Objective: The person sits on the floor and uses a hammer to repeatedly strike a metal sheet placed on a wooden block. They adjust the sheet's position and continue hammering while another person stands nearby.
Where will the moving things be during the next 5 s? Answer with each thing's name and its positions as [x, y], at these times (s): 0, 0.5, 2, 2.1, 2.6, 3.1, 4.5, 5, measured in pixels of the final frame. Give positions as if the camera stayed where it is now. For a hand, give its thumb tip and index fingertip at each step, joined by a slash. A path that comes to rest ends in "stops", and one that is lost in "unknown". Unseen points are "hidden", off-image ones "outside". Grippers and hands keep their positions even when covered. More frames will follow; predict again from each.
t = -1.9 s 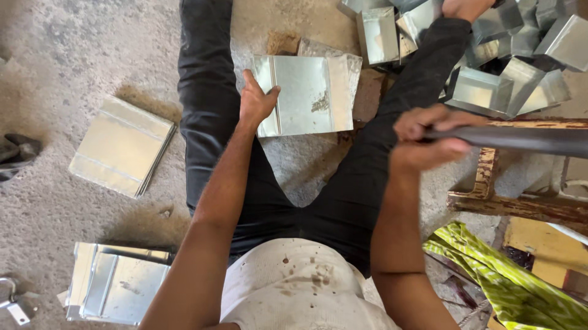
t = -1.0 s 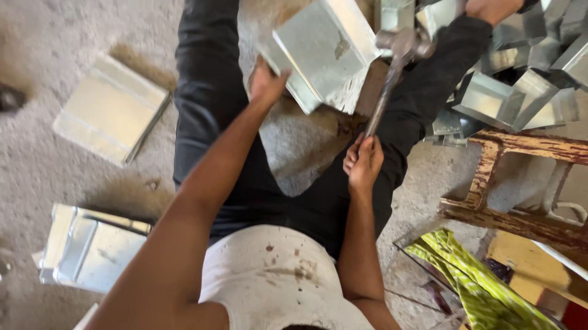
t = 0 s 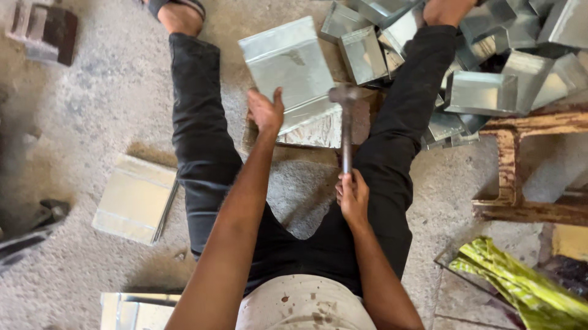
creased galvanized metal sheet: [289, 73] [302, 75] [305, 71] [305, 75] [302, 74] [298, 71] [293, 76] [281, 83]
metal-handled hammer: [346, 133] [363, 143] [322, 133] [341, 129] [349, 133] [339, 137] [352, 139] [328, 136]
left hand: [280, 91]/[259, 92] [292, 88]/[270, 89] [285, 85]/[274, 87] [286, 86]/[274, 88] [288, 87]/[270, 88] [290, 91]/[270, 90] [282, 91]/[262, 89] [280, 107]/[253, 105]
right hand: [346, 175]/[340, 181] [345, 167]/[364, 142] [326, 158]/[330, 138] [335, 160]/[342, 140] [337, 159]/[347, 138] [335, 154]/[345, 135] [347, 141]/[361, 131] [320, 147]/[331, 128]

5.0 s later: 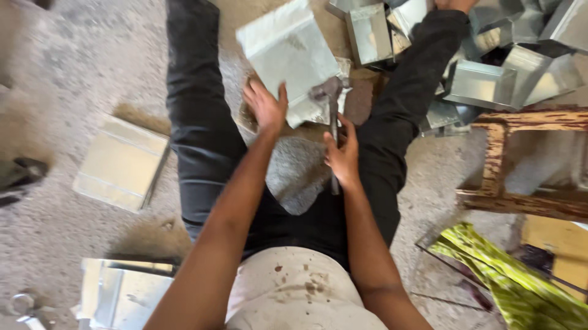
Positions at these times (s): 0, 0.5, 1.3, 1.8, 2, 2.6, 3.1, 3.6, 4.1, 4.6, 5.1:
creased galvanized metal sheet: [290, 60] [300, 79] [311, 95] [301, 83] [284, 84] [281, 63] [288, 55] [293, 62] [290, 58] [290, 60] [285, 61]
metal-handled hammer: [334, 124] [343, 136] [352, 128] [341, 122] [338, 122] [339, 121] [338, 129] [506, 238] [545, 210] [367, 121] [361, 125]
left hand: [285, 86]/[257, 79] [274, 86]/[254, 65] [276, 100]/[252, 85] [269, 72]/[252, 66] [253, 82]/[238, 73] [255, 70]/[233, 52] [261, 66]/[242, 42] [264, 70]/[244, 47] [261, 68]/[241, 45] [261, 69]/[238, 46] [257, 71]/[235, 48]
right hand: [324, 135]/[338, 116] [334, 142]/[348, 125] [343, 138]/[353, 122] [328, 136]/[330, 147] [328, 141]/[326, 148] [339, 140]/[330, 151] [340, 151]/[334, 164] [414, 202]/[401, 180] [477, 214]/[437, 184] [371, 157]/[359, 166] [348, 161]/[343, 162]

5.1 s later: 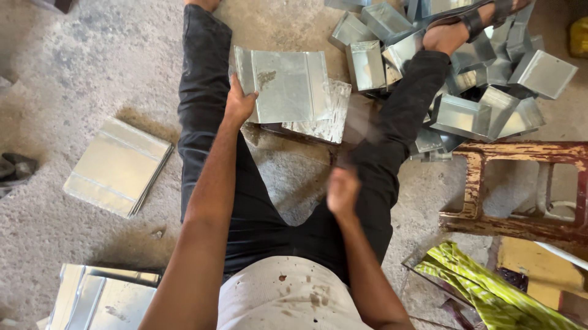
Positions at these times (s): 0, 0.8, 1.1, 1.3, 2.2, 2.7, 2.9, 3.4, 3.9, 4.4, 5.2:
creased galvanized metal sheet: [281, 85] [282, 87] [284, 90] [284, 92] [286, 94] [288, 95] [286, 98] [290, 103] [288, 103] [284, 99] [289, 103]
metal-handled hammer: [354, 142] [332, 135] [508, 207] [456, 200] [332, 141] [477, 221] [334, 139] [444, 188] [499, 198] [375, 110] [472, 148]
left hand: [255, 94]/[234, 73] [255, 95]/[235, 73] [257, 96]/[236, 75] [257, 99]/[239, 77] [259, 102]/[238, 80] [259, 103]/[245, 83] [260, 104]/[238, 83] [260, 110]/[244, 90] [260, 110]/[245, 91] [256, 108]/[238, 87] [261, 111]/[243, 91]
right hand: [343, 175]/[337, 177] [337, 165]/[332, 174] [461, 209]/[447, 190] [382, 199]/[372, 195] [337, 173]/[333, 179] [390, 193]/[386, 181] [341, 168]/[336, 175] [372, 184]/[369, 179] [455, 205]/[438, 185] [372, 163]/[362, 168] [438, 180]/[417, 170]

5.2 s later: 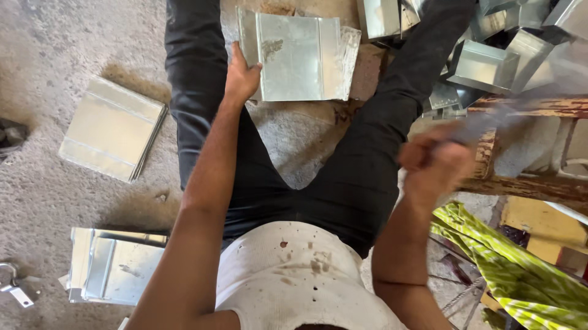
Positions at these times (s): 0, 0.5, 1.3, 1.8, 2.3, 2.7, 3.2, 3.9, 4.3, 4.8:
creased galvanized metal sheet: [290, 56] [291, 60] [291, 64] [287, 63] [295, 67] [295, 67] [291, 65] [292, 67] [295, 68] [296, 70]
metal-handled hammer: [501, 115] [350, 80] [401, 55] [329, 81] [514, 148] [403, 61] [336, 72] [335, 68] [523, 98] [493, 33]
left hand: [258, 66]/[238, 41] [256, 65]/[234, 40] [259, 72]/[236, 48] [257, 74]/[236, 51] [260, 75]/[242, 53] [261, 73]/[239, 49] [261, 75]/[238, 51] [261, 76]/[239, 50] [262, 76]/[241, 53] [262, 76]/[243, 55]
right hand: [455, 152]/[431, 139] [354, 117]/[345, 126] [394, 109]/[382, 115] [340, 117]/[337, 122] [426, 134]/[406, 119] [399, 113]/[386, 113] [344, 107]/[340, 118] [341, 101]/[338, 108] [477, 112]/[454, 93] [461, 74]/[428, 81]

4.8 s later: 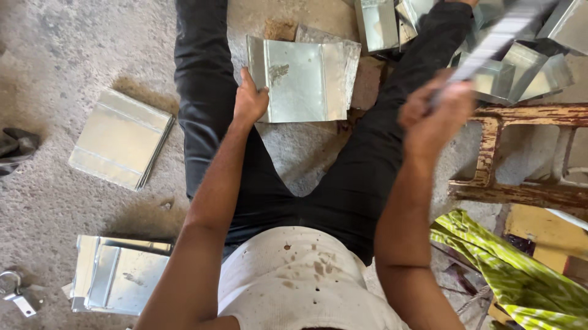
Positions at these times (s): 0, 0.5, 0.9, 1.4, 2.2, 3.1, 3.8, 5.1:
creased galvanized metal sheet: [298, 80] [298, 79] [298, 73] [296, 76] [295, 76] [295, 80] [290, 67] [307, 60]
metal-handled hammer: [487, 46] [379, 53] [435, 65] [497, 57] [380, 69] [358, 54] [363, 77] [372, 96]
left hand: [264, 86]/[246, 65] [262, 84]/[238, 61] [263, 83]/[243, 61] [263, 83]/[242, 60] [262, 85]/[242, 61] [263, 88]/[242, 63] [262, 83]/[243, 60] [335, 83]/[332, 33]
right hand: [458, 85]/[425, 91] [378, 90]/[367, 105] [386, 104]/[381, 108] [435, 99]/[420, 94] [364, 103]/[363, 106] [370, 99]/[362, 108] [368, 115]/[358, 126] [361, 126]/[356, 135]

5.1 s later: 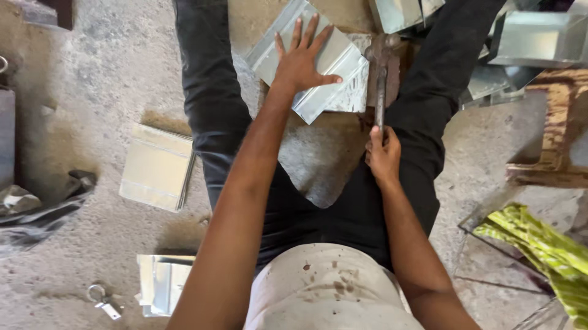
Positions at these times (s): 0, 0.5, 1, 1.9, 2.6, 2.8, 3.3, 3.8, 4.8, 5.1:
creased galvanized metal sheet: [306, 62] [301, 74] [295, 91] [294, 78] [302, 84] [267, 67] [317, 35] [318, 54] [299, 78] [300, 79]
metal-handled hammer: [381, 90] [385, 109] [383, 104] [339, 84] [370, 81] hidden hidden hidden [411, 78] [523, 28]
left hand: [339, 82]/[328, 28] [344, 71]/[337, 35] [327, 65]/[314, 39] [309, 58]/[306, 27] [315, 71]/[310, 41] [314, 62]/[306, 36] [301, 40]/[296, 16] [300, 51]/[298, 35] [304, 66]/[300, 41] [305, 67]/[302, 42]
right hand: [373, 125]/[370, 135] [372, 133]/[371, 144] [365, 136]/[368, 140] [343, 123]/[344, 114] [368, 126]/[365, 126] [352, 114]/[338, 109] [210, 132]/[208, 135] [309, 58]/[298, 65] [390, 123]/[386, 121] [476, 119]/[458, 131]

